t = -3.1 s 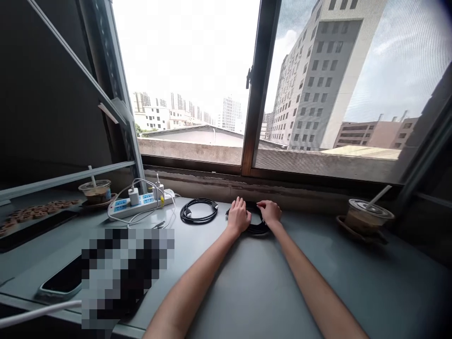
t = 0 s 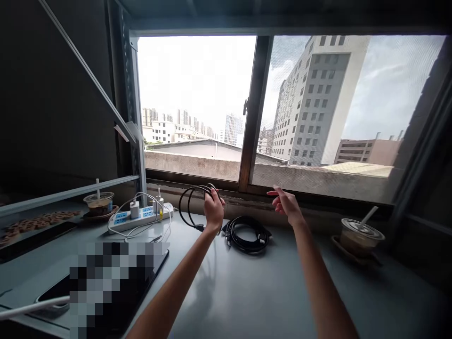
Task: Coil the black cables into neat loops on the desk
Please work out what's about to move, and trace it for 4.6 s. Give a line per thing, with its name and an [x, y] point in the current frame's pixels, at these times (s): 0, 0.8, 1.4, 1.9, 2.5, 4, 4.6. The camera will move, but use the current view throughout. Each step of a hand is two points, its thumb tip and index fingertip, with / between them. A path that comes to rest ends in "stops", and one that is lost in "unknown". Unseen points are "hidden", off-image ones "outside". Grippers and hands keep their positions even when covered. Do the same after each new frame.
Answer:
black cable: [197, 207] [245, 185] [255, 192] [257, 222] [247, 227] [255, 179] [277, 184]
left hand: [213, 188]/[218, 192] [228, 159]/[234, 169] [202, 151]/[201, 174] [245, 174]/[245, 200] [258, 174]/[260, 204] [241, 168]/[232, 187] [270, 194]/[269, 226]
right hand: [274, 187]/[268, 194] [270, 173]/[264, 182] [310, 160]/[299, 153] [267, 175]/[261, 176] [245, 185]/[249, 196] [270, 168]/[269, 185] [288, 161]/[304, 187]

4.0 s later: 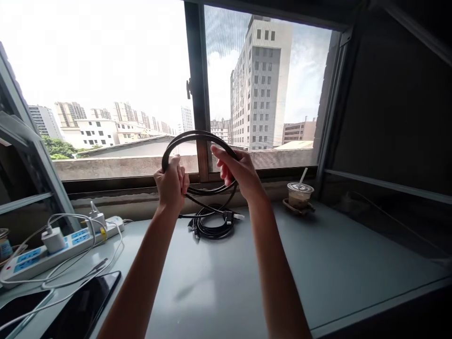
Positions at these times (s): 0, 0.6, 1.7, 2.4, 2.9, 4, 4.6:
black cable: [200, 165] [222, 163] [194, 154] [179, 171] [177, 172] [183, 178] [176, 184]
left hand: [185, 156]/[177, 179] [223, 178]/[226, 209] [164, 145]/[172, 155] [173, 162]/[169, 151] [174, 158]/[171, 155] [176, 154]/[161, 175] [169, 150]/[148, 174]
right hand: [211, 149]/[216, 168] [222, 136]/[243, 161] [208, 151]/[217, 146] [200, 161]/[198, 139] [192, 166]/[192, 166] [188, 162]/[201, 186] [194, 170]/[187, 146]

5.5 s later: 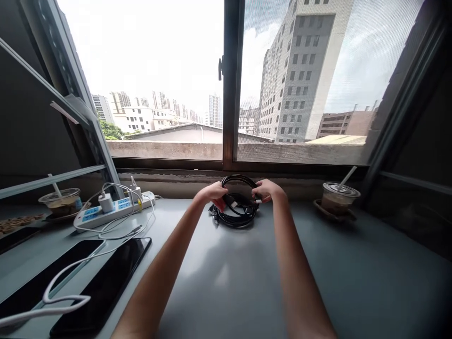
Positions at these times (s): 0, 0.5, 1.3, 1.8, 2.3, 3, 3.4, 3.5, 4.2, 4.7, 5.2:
black cable: [239, 194] [237, 202] [234, 206] [231, 208] [237, 205] stops
left hand: [228, 195]/[231, 197] [225, 207]/[223, 200] [238, 211]/[231, 194] [239, 209]/[229, 195] [203, 207]/[205, 203] [204, 209]/[205, 211] [206, 209]/[207, 211] [206, 209]/[207, 211] [207, 210]/[208, 211] [207, 212]/[208, 212] [207, 214]/[209, 213]
right hand: [252, 194]/[252, 188] [249, 206]/[251, 198] [235, 208]/[240, 192] [238, 202]/[243, 195] [265, 204]/[262, 205] [263, 206]/[262, 207] [260, 208]/[261, 207] [260, 208]/[261, 206] [261, 208]/[260, 208] [262, 210]/[261, 210] [261, 212]/[262, 211]

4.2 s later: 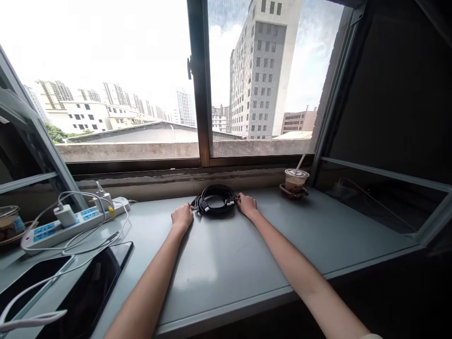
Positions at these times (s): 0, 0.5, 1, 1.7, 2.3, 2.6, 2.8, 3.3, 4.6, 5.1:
black cable: [217, 197] [217, 197] [217, 197] [217, 197] [217, 197] [217, 197] [217, 197] [217, 197] [181, 207] [162, 210]
bundle of coiled black cables: [215, 203] [215, 203] [215, 203] [215, 203] [215, 203] [215, 203] [215, 203] [215, 203] [175, 215] [156, 218]
left hand: [189, 208]/[190, 209] [189, 210]/[190, 211] [189, 212]/[191, 211] [190, 213]/[190, 211] [190, 213]/[190, 211] [190, 212]/[191, 211] [190, 211]/[191, 210] [204, 198]/[205, 194] [198, 218]/[191, 215] [176, 224]/[172, 217]

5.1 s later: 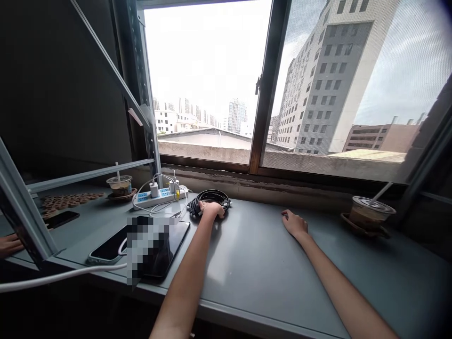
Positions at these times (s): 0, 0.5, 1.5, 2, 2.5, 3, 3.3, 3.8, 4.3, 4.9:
black cable: [211, 202] [207, 200] [206, 200] [204, 197] [205, 188] [239, 182] [279, 239] [261, 187] [249, 159] [247, 166]
left hand: [222, 217]/[219, 209] [223, 208]/[218, 203] [222, 208]/[217, 203] [217, 201]/[218, 199] [217, 179]/[216, 185] [236, 171]/[237, 175] [252, 161]/[248, 167] [239, 125]/[233, 131] [236, 125]/[231, 129] [259, 139]/[255, 158]
right hand: [285, 217]/[283, 215] [285, 216]/[283, 214] [285, 216]/[283, 214] [285, 216]/[283, 214] [286, 216]/[283, 214] [285, 216]/[282, 214] [287, 200]/[280, 202] [271, 171]/[275, 191] [285, 145]/[279, 145] [252, 155]/[246, 154]

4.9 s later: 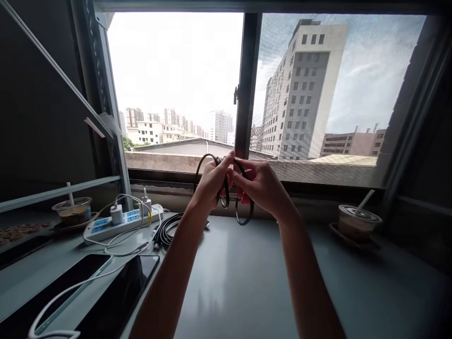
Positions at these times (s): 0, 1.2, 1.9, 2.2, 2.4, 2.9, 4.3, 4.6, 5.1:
black cable: [226, 184] [240, 172] [234, 176] [234, 169] [230, 165] [244, 167] [243, 169] [241, 172] [232, 167]
left hand: [235, 153]/[232, 175] [201, 142]/[215, 167] [188, 125]/[195, 176] [223, 143]/[221, 182] [241, 152]/[235, 187] [273, 176]/[259, 194] [228, 154]/[211, 172] [228, 154]/[208, 174] [222, 148]/[205, 172]
right hand: [227, 174]/[221, 171] [307, 146]/[303, 160] [266, 161]/[261, 183] [260, 148]/[259, 165] [254, 149]/[248, 164] [255, 168]/[254, 166] [257, 183]/[257, 181] [275, 194]/[263, 183] [261, 164]/[251, 166]

